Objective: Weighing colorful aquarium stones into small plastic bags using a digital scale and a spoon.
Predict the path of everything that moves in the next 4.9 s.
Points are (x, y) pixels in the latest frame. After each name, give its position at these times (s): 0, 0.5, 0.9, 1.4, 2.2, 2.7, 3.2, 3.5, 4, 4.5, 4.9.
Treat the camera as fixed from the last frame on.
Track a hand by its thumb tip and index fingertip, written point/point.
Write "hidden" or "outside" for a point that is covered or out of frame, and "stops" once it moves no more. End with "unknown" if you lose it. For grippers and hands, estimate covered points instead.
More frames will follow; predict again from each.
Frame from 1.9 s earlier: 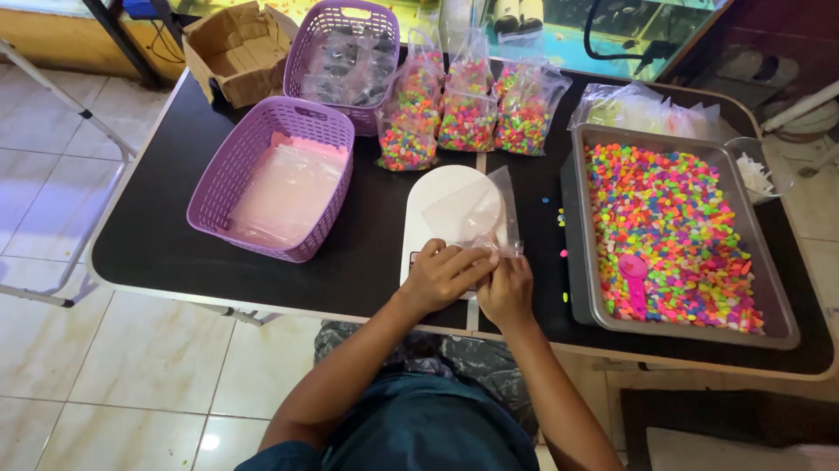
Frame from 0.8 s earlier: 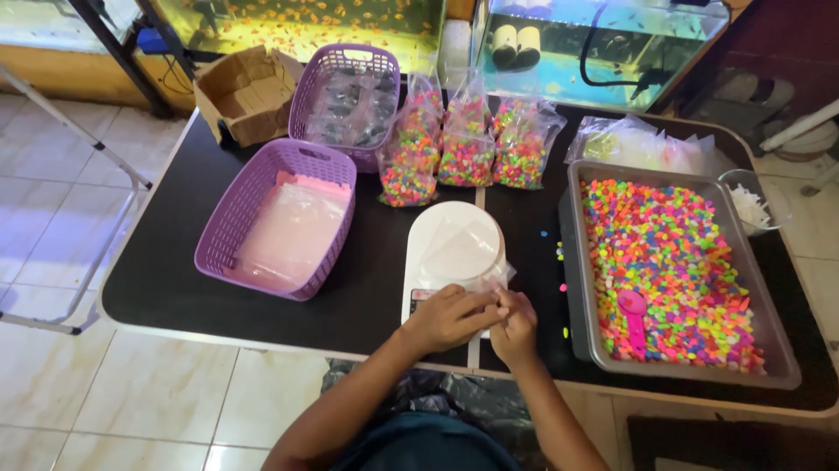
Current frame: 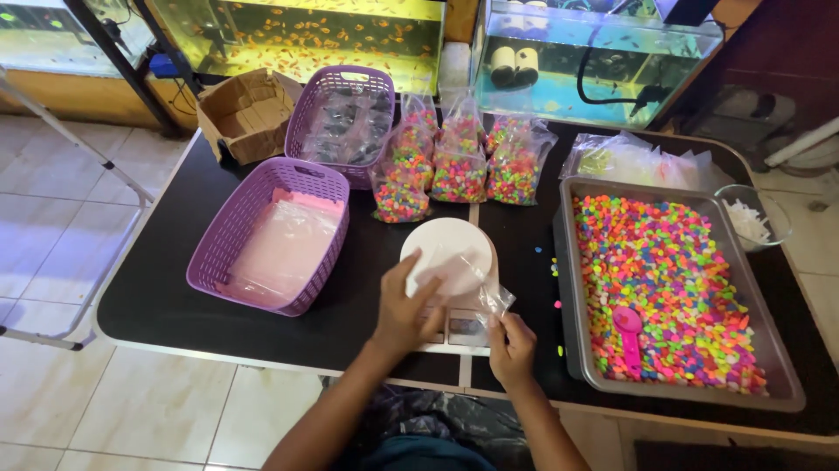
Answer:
small clear plastic bag: (469, 285) (464, 289) (464, 291) (464, 292) (473, 292) (477, 308) (475, 328) (459, 328) (448, 333) (434, 324) (431, 323)
left hand: (440, 298)/(441, 276) (432, 292)/(432, 268) (427, 297)/(422, 260) (441, 320)/(422, 265) (453, 345)/(439, 282) (459, 333)/(454, 287) (508, 315)/(512, 303) (487, 313)/(495, 304) (476, 303)/(477, 296) (448, 290)/(448, 284) (435, 284)/(433, 280)
right hand: (494, 321)/(491, 327) (494, 322)/(486, 314) (504, 320)/(497, 316) (512, 313)/(507, 310) (516, 309)/(519, 294) (512, 309)/(514, 289) (508, 319)/(499, 314) (494, 318)/(488, 314) (487, 318)/(486, 322) (481, 320)/(485, 327) (480, 322)/(484, 329)

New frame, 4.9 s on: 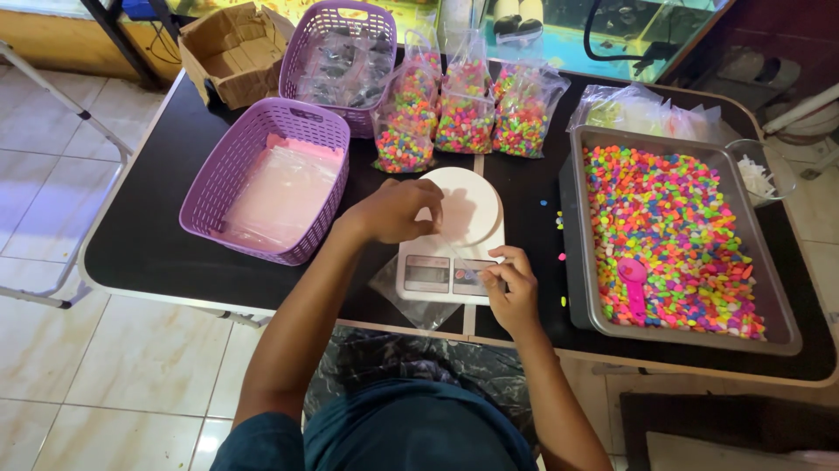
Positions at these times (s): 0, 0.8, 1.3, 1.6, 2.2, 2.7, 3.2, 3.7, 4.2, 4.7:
small clear plastic bag: (433, 271) (433, 269) (444, 257) (448, 242) (446, 213) (446, 209) (456, 202) (457, 205) stops
left hand: (438, 230)/(435, 226) (437, 225)/(445, 219) (448, 260)/(439, 191) (457, 311)/(434, 197) (454, 291)/(431, 174) (452, 284)/(433, 167) (462, 257)/(436, 154) (463, 251)/(440, 156) (463, 254)/(443, 162) (461, 254)/(444, 165)
right hand: (481, 270)/(486, 278) (477, 273)/(483, 282) (483, 268)/(487, 276) (479, 261)/(485, 269) (448, 247)/(457, 252) (449, 247)/(453, 248) (485, 214)/(484, 221) (494, 226)/(482, 200) (460, 224)/(476, 189) (471, 218)/(479, 180)

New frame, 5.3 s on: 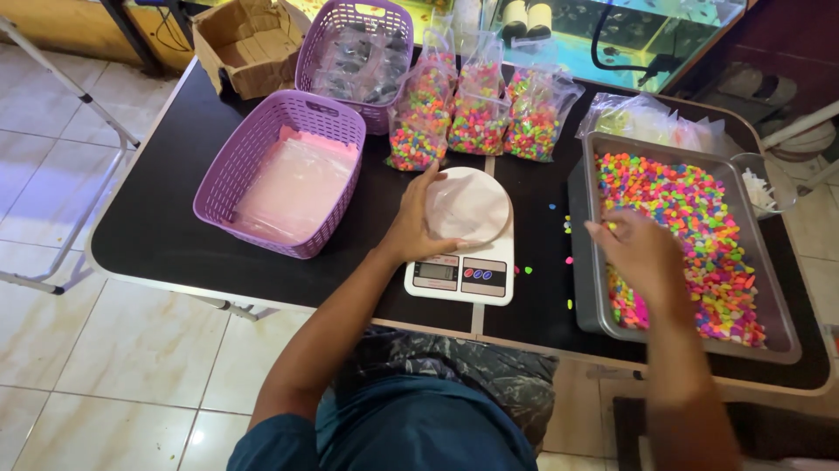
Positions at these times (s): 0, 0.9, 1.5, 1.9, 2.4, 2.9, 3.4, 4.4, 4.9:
pink plastic spoon: (639, 284) (636, 278) (636, 252) (637, 257) (624, 267) (614, 262) (621, 259) (626, 229) (520, 186)
left hand: (464, 249)/(435, 163) (457, 246)/(423, 165) (458, 244)/(420, 163) (456, 243)/(418, 162) (455, 243)/(418, 163) (458, 244)/(424, 164) (458, 244)/(425, 164) (463, 235)/(435, 156) (486, 240)/(469, 150)
right hand: (584, 230)/(600, 223) (620, 267)/(624, 252) (627, 265)/(639, 236) (656, 260)/(641, 246) (637, 266)/(627, 255) (618, 259)/(612, 250) (621, 256)/(615, 255) (633, 230)/(625, 219) (526, 198)/(519, 167)

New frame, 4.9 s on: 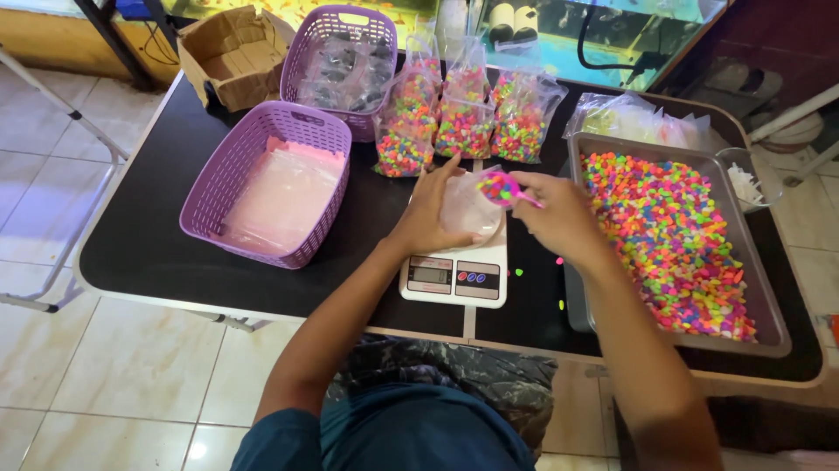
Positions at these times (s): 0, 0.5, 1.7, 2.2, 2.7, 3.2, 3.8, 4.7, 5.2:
pink plastic spoon: (507, 192) (474, 181) (619, 223) (616, 224) (614, 225) (627, 231) (497, 191) (526, 162) (520, 175)
left hand: (478, 245)/(458, 155) (476, 245)/(452, 156) (462, 248)/(442, 162) (463, 250)/(442, 164) (460, 248)/(440, 163) (461, 245)/(441, 167) (461, 256)/(442, 167) (464, 255)/(444, 165) (472, 229)/(457, 146)
right hand: (515, 202)/(508, 172) (491, 196)/(476, 180) (633, 229)/(620, 217) (619, 229)/(602, 222) (619, 234)/(608, 220) (633, 224)/(627, 218) (506, 199)/(494, 173) (501, 179)/(522, 147) (502, 188)/(510, 199)

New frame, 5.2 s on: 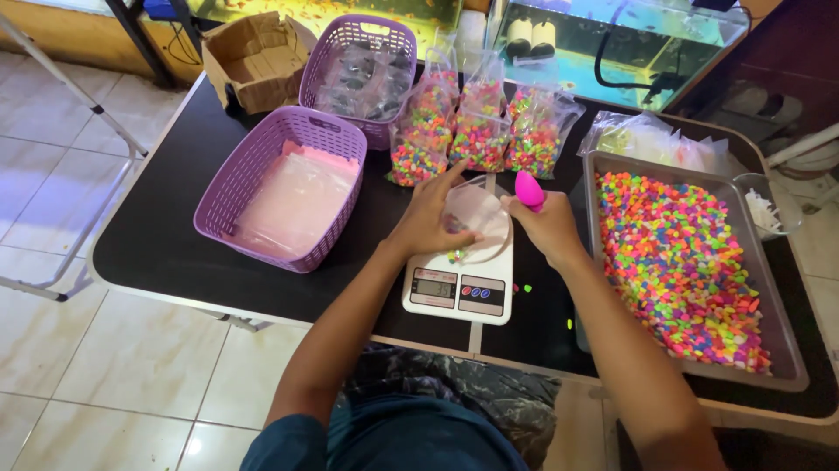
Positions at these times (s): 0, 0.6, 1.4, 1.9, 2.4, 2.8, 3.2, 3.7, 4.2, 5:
pink plastic spoon: (530, 192) (574, 186) (652, 206) hidden hidden hidden (655, 226) hidden hidden (651, 282)
left hand: (479, 244)/(467, 161) (465, 254)/(446, 166) (454, 223)/(436, 169) (426, 199)/(433, 152) (443, 196)/(445, 160) (421, 197)/(434, 164) (412, 192)/(429, 171) (418, 187)/(431, 168) (415, 186)/(426, 170) (400, 220)/(402, 200)
right hand: (510, 204)/(519, 216) (601, 170)/(570, 185) (668, 219)/(665, 200) (672, 181)/(675, 166) (641, 222)/(612, 210) (635, 288)/(613, 264) (678, 226)/(664, 206) (706, 263)/(714, 254) (647, 278)/(638, 256) (642, 291)/(657, 267)

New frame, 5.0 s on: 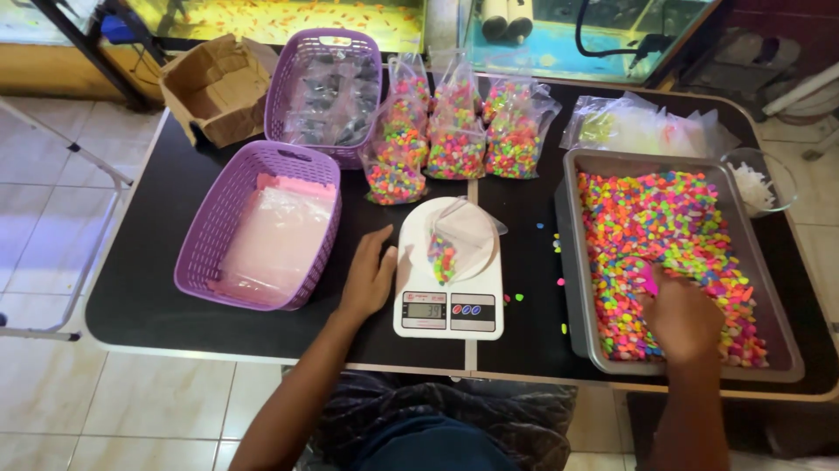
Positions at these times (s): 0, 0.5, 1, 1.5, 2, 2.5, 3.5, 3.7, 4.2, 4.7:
pink plastic spoon: (649, 281) (646, 283) (651, 273) (601, 249) (480, 226) (490, 219) (634, 272) stops
left hand: (391, 250)/(391, 228) (401, 254)/(396, 230) (399, 251)/(401, 232) (399, 251)/(399, 229) (403, 247)/(400, 226) (403, 249)/(399, 226) (408, 254)/(400, 230) stops
right hand: (640, 292)/(655, 264) (641, 287)/(640, 267) (645, 281)/(652, 259) (596, 267)/(602, 238) (493, 246)/(483, 219) (510, 241)/(501, 219) (643, 277)/(665, 304) (629, 270)/(664, 304) stops

